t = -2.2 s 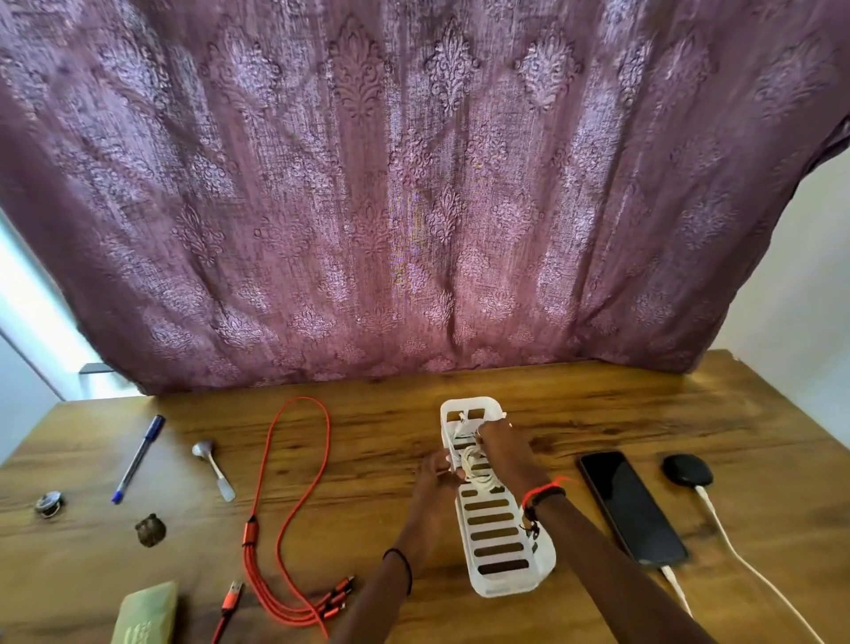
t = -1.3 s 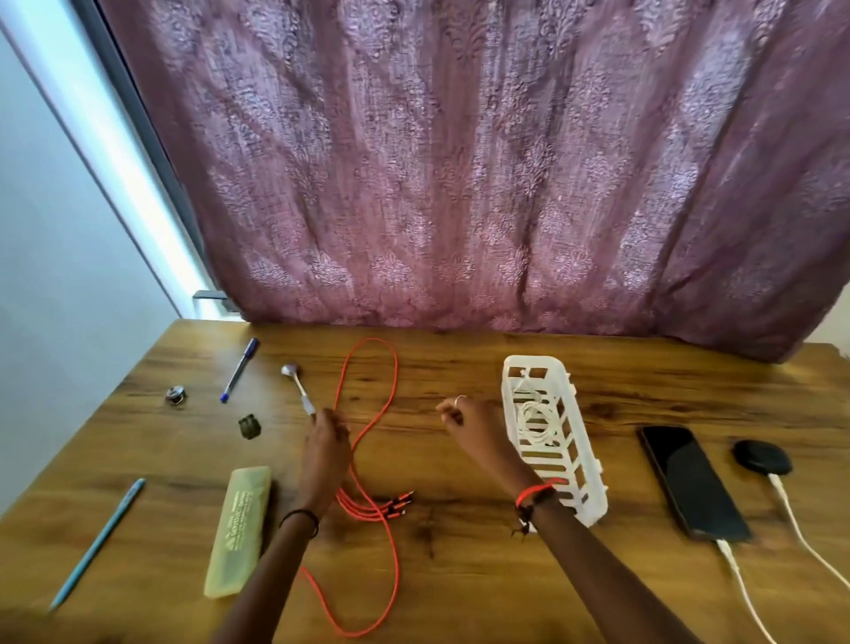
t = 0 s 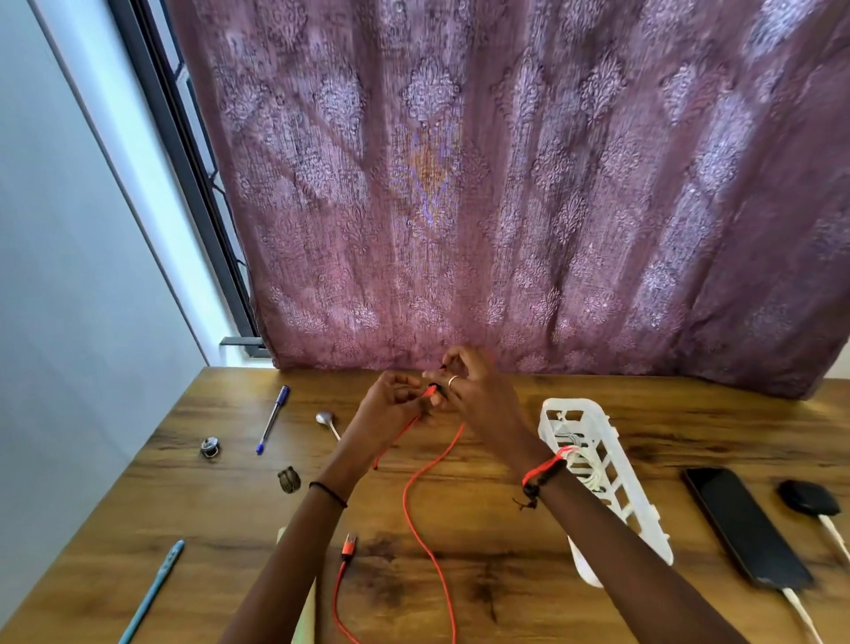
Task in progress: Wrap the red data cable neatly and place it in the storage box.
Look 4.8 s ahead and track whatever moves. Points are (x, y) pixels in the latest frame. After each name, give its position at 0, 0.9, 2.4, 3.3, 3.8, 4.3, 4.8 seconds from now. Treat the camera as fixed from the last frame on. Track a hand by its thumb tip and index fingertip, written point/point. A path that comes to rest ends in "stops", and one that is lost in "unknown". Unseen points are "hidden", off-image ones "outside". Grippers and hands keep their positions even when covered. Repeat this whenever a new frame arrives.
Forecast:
red data cable: (430, 393) (455, 331) (468, 308) (515, 335) (516, 331) (477, 320) (472, 337)
left hand: (434, 396)/(421, 385) (448, 343)/(482, 354) (477, 327)/(487, 334) (495, 330)/(506, 361) (482, 311)/(502, 334) (441, 302)/(459, 302) (455, 300)/(480, 303)
right hand: (432, 378)/(440, 367) (475, 323)/(466, 325) (512, 378)/(481, 362) (517, 329)/(507, 322) (509, 323)/(501, 311) (480, 403)/(490, 386) (479, 387)/(469, 382)

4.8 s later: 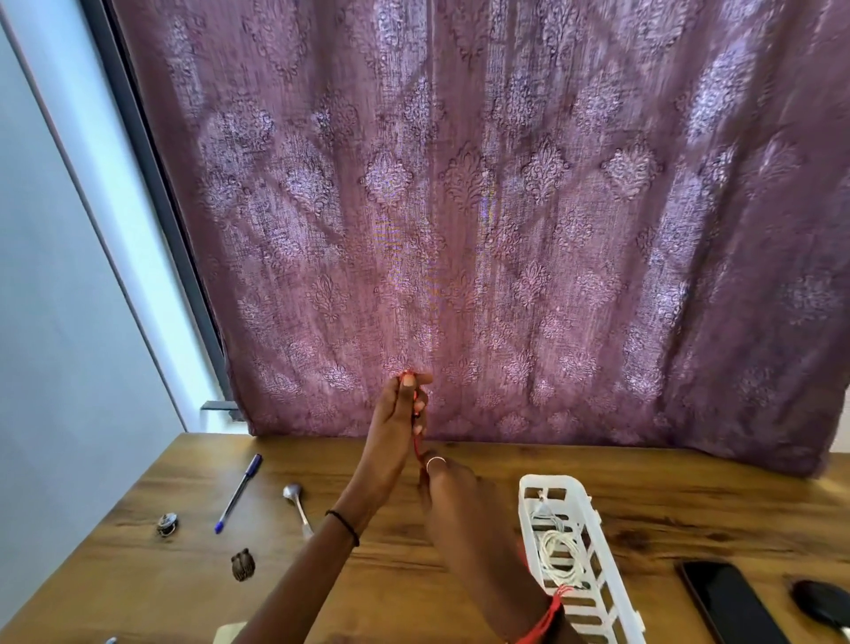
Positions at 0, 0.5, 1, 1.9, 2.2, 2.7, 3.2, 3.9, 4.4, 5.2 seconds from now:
red data cable: (414, 418) (420, 411) (412, 408) (403, 393) (399, 365) (385, 369) (383, 366) (386, 362) (403, 369) (406, 373)
left hand: (406, 376)/(433, 379) (422, 408)/(419, 417) (400, 385)/(417, 411) (383, 372)/(409, 367) (379, 345)/(402, 338) (365, 355)/(387, 348) (361, 351)/(378, 344) (371, 336)/(395, 332) (409, 368)/(419, 376) (394, 343)/(425, 364)
right hand: (428, 470)/(420, 463) (424, 422)/(420, 415) (416, 392)/(414, 382) (436, 431)/(438, 433) (465, 406)/(472, 403) (479, 385)/(473, 392) (470, 371)/(469, 377) (408, 434)/(401, 434) (392, 431)/(390, 438) (413, 338)/(408, 351)

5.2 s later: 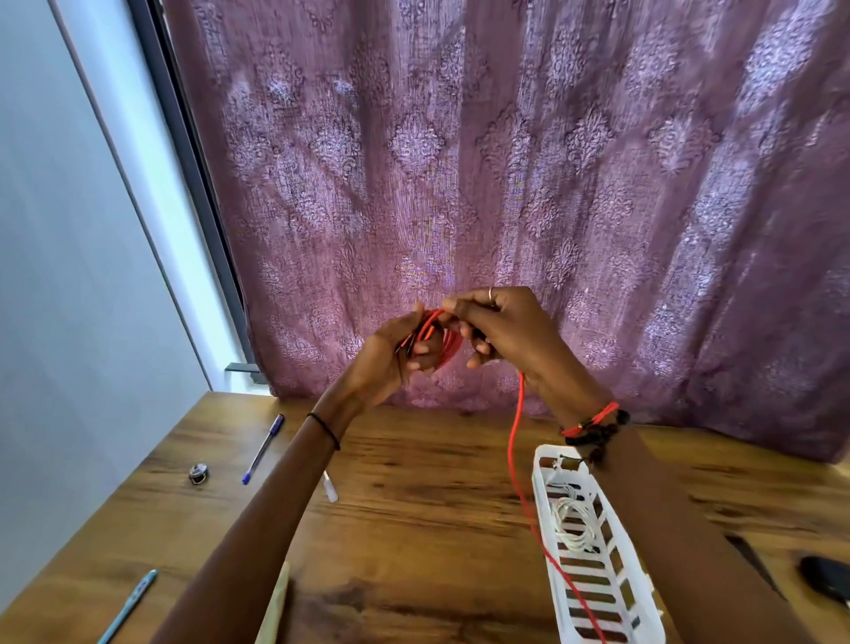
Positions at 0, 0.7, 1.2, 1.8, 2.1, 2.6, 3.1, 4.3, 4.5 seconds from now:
red data cable: (438, 336) (440, 329) (421, 312) (412, 308) (416, 315) (438, 337) (439, 343) (416, 332) (402, 325)
left hand: (426, 307)/(457, 328) (423, 308)/(454, 322) (395, 292)/(414, 286) (391, 282)/(419, 278) (415, 284)/(436, 292) (437, 333)/(447, 342) (438, 326)/(467, 346) (400, 325)/(417, 309) (382, 311)/(404, 298)
right hand: (447, 302)/(440, 315) (446, 286)/(464, 295) (452, 313)/(445, 302) (419, 373)/(406, 346) (411, 371)/(408, 400) (462, 338)/(451, 345) (458, 317)/(454, 304) (449, 358)/(441, 352) (431, 388)/(427, 369)

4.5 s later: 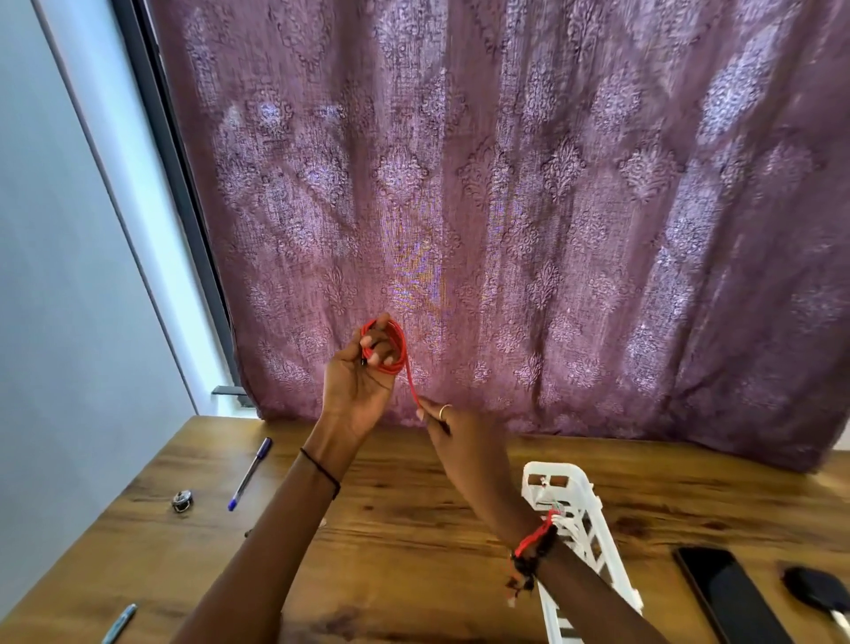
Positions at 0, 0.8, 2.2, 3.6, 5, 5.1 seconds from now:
red data cable: (389, 345) (409, 362) (446, 418) (449, 442) (426, 429) (430, 428)
left hand: (369, 332)/(391, 319) (421, 369)/(420, 375) (443, 408)/(458, 419) (442, 412)/(467, 416) (417, 403)/(434, 409) (416, 400)/(430, 406)
right hand: (417, 407)/(414, 389) (450, 397)/(449, 401) (463, 431)/(456, 387) (457, 438)/(460, 415) (482, 422)/(477, 415) (484, 417)/(480, 413)

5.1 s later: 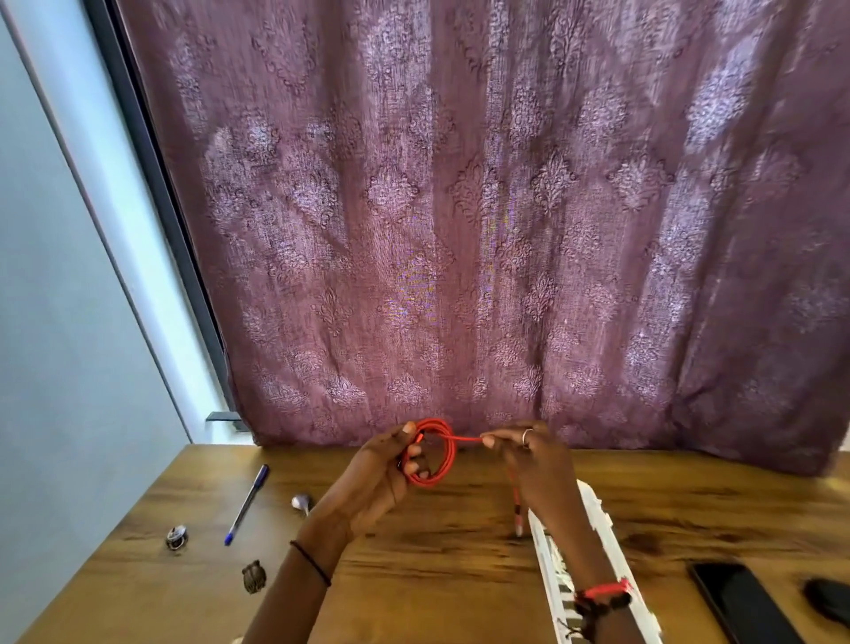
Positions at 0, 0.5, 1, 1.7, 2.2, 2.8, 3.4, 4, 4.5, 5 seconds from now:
red data cable: (430, 453) (442, 450) (458, 448) (458, 452) (462, 453) (461, 455) (443, 443) (466, 452) (463, 451) (454, 451)
left hand: (415, 425)/(429, 430) (417, 431)/(431, 438) (432, 431)/(459, 437) (451, 448)/(458, 436) (444, 446)/(445, 416) (458, 452)/(471, 443) (436, 437)/(443, 426) (464, 459)/(473, 448) (454, 458)/(463, 443) (442, 455)/(448, 436)
right hand: (486, 439)/(482, 435) (469, 440)/(466, 430) (463, 443)/(464, 435) (459, 442)/(472, 434) (463, 449)/(483, 418) (469, 445)/(472, 431) (459, 440)/(454, 454) (493, 432)/(485, 448) (490, 437)/(493, 447) (484, 442)/(479, 453)

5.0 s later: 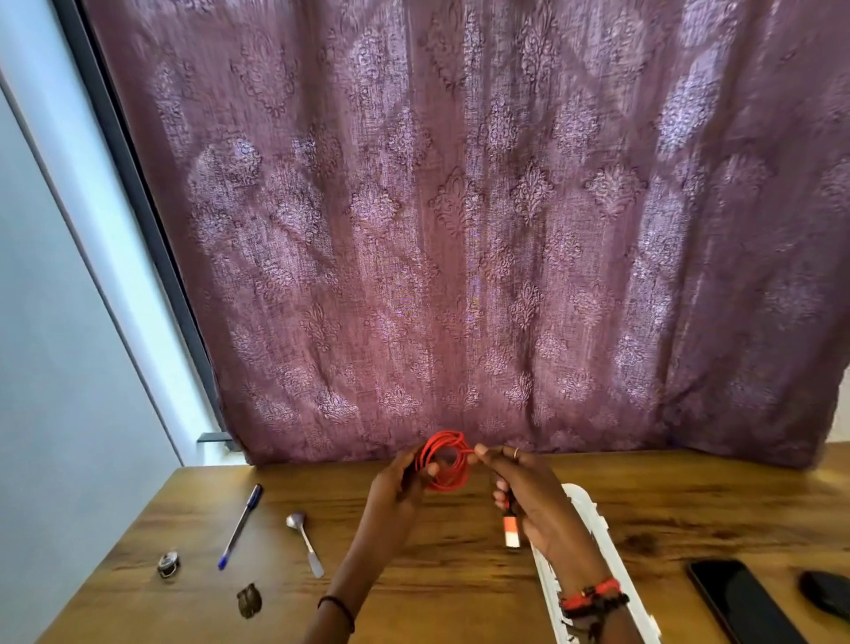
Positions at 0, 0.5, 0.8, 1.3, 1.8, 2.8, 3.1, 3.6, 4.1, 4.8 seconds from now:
red data cable: (446, 461) (444, 459) (446, 458) (445, 470) (445, 464) (464, 471) (453, 464) (488, 516) (550, 555) (594, 620)
left hand: (434, 465)/(440, 447) (436, 468)/(450, 460) (438, 471)/(451, 456) (444, 468)/(462, 462) (445, 464)/(467, 464) (458, 478)/(472, 468) (456, 481)/(466, 472) (468, 509)/(479, 506) (532, 558)/(543, 563) (572, 639)/(560, 626)
right hand: (476, 450)/(471, 462) (479, 447)/(482, 446) (458, 449)/(466, 453) (451, 454)/(466, 444) (447, 467)/(457, 445) (468, 470)/(484, 442) (461, 477)/(476, 458) (499, 502)/(495, 488) (557, 559)/(560, 523) (613, 597)/(605, 586)

